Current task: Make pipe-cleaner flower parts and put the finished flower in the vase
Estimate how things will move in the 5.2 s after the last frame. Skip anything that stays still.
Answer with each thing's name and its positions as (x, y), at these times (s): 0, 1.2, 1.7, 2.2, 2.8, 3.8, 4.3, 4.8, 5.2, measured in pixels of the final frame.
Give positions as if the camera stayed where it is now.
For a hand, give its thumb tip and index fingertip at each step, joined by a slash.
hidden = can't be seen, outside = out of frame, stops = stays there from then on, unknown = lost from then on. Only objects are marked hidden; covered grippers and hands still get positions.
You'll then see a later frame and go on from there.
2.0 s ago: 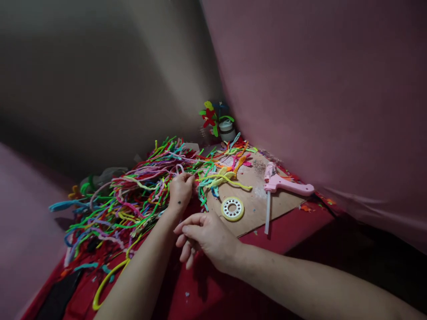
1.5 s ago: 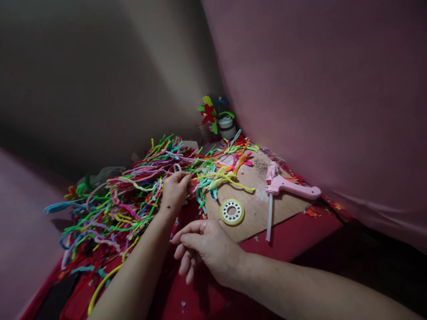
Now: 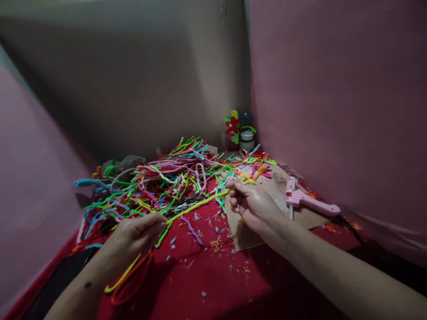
long yellow pipe cleaner: (195, 206) (143, 198) (149, 198) (148, 199) (151, 199) stops
short pale yellow pipe cleaner piece: hidden hidden (246, 157) (246, 157) hidden (242, 149) (239, 178) (239, 177) hidden
right hand: (233, 180)/(230, 186) (254, 163)/(251, 162) (251, 153)/(250, 154) (254, 158)/(254, 155) (247, 159)/(245, 158) (246, 143)/(247, 147) (246, 178)/(240, 177) (248, 179)/(241, 180) (248, 180)/(244, 179)

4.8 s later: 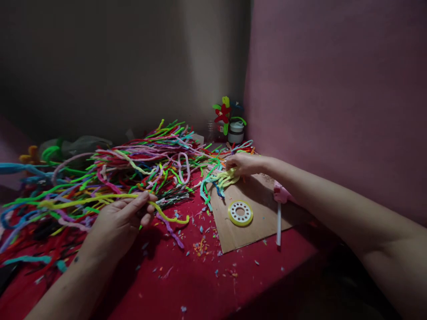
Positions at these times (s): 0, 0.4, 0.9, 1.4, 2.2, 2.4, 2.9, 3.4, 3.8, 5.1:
long yellow pipe cleaner: (113, 196) (115, 197) (100, 204) (123, 202) (132, 222) (127, 224) (206, 198) (202, 199) (160, 188) (42, 176)
left hand: (155, 195)/(157, 199) (156, 196)/(157, 200) (148, 197)/(154, 199) (131, 189)/(140, 191) (103, 187)/(113, 196) (100, 184)/(107, 197) (189, 209)/(193, 204) (185, 205)/(187, 207) (109, 188)/(111, 195) (74, 167)/(75, 171)
right hand: (237, 174)/(229, 174) (237, 174)/(232, 173) (185, 207)/(178, 205) (187, 212)/(186, 224) (194, 232)/(193, 240) (194, 231)/(192, 240) (241, 172)/(239, 174) (240, 175)/(239, 179) (220, 174)/(226, 185) (169, 276)/(173, 271)

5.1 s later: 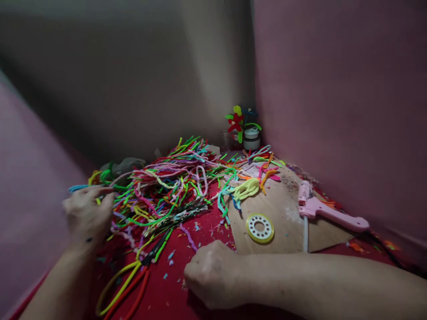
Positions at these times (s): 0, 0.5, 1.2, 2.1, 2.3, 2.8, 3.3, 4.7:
pale pink pipe cleaner: (202, 180) (202, 180) (202, 180) (201, 172) (199, 170) (201, 165) (211, 174) (185, 219)
left hand: (118, 187)/(119, 190) (163, 179)/(158, 170) (181, 181)/(182, 179) (197, 174)/(196, 172) (197, 172)/(193, 170) (194, 168)/(189, 174) (200, 179)/(199, 177) (163, 221)/(166, 205)
right hand: (191, 288)/(195, 284) (188, 273)/(195, 276) (188, 277)/(194, 278) (186, 279)/(194, 277) (187, 278)/(194, 277) (186, 279)/(193, 277) (178, 278)/(182, 270) (215, 196)/(215, 200)

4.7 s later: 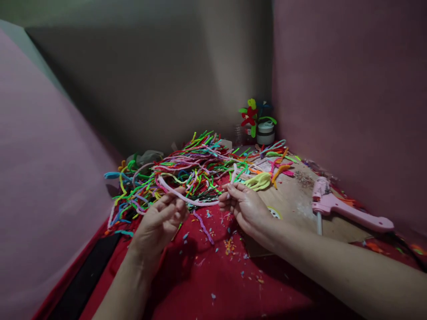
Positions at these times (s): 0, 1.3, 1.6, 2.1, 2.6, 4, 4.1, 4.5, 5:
pale pink pipe cleaner: (199, 204) (196, 183) (195, 190) (193, 195) (186, 193) (193, 191) (196, 192) (198, 195) (201, 199)
left hand: (180, 203)/(182, 191) (211, 194)/(210, 195) (206, 190)/(201, 194) (197, 189)/(194, 193) (194, 191)/(193, 192) (212, 200)/(206, 208) (211, 200)/(206, 208) (213, 201)/(208, 208) (211, 199)/(205, 206)
right hand: (226, 186)/(226, 189) (214, 206)/(217, 212) (214, 215)/(219, 221) (210, 205)/(214, 210) (206, 217)/(212, 220) (209, 216)/(212, 220) (208, 218)/(214, 219) (207, 215)/(212, 219) (210, 214)/(211, 220)

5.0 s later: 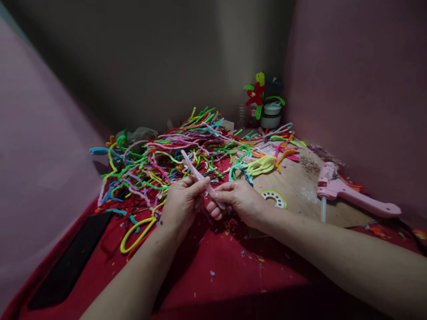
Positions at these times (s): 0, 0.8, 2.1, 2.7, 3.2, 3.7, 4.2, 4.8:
pale pink pipe cleaner: (201, 178) (204, 176) (203, 196) (201, 181) (201, 185) (210, 203) (215, 204) (217, 209)
left hand: (212, 179)/(204, 186) (213, 183)/(206, 179) (208, 195)/(210, 190) (202, 182)/(198, 191) (204, 188)/(195, 197) (210, 197)/(202, 207) (211, 191)/(209, 198) (215, 189)/(214, 197)
right hand: (209, 194)/(211, 201) (212, 189)/(214, 196) (211, 195)/(213, 204) (208, 192)/(215, 204) (217, 203)/(218, 204) (210, 194)/(210, 197) (211, 204)/(216, 212) (211, 202)/(216, 206)

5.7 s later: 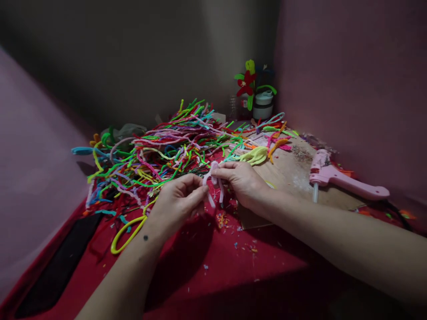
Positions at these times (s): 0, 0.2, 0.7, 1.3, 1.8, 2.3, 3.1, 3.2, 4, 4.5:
left hand: (212, 188)/(207, 194) (202, 182)/(201, 184) (203, 186)/(204, 183) (210, 190)/(212, 192) (208, 179)/(209, 188) (206, 175)/(205, 185) (209, 186)/(205, 184) (208, 188)/(206, 185) (215, 182)/(212, 188) (213, 181)/(215, 186)
right hand: (209, 174)/(214, 177) (208, 176)/(211, 178) (207, 179)/(214, 183) (210, 182)/(213, 185) (207, 179)/(210, 184) (205, 179)/(210, 184) (207, 181)/(207, 187) (207, 181)/(207, 184) (211, 177)/(213, 179) (209, 164)/(212, 177)

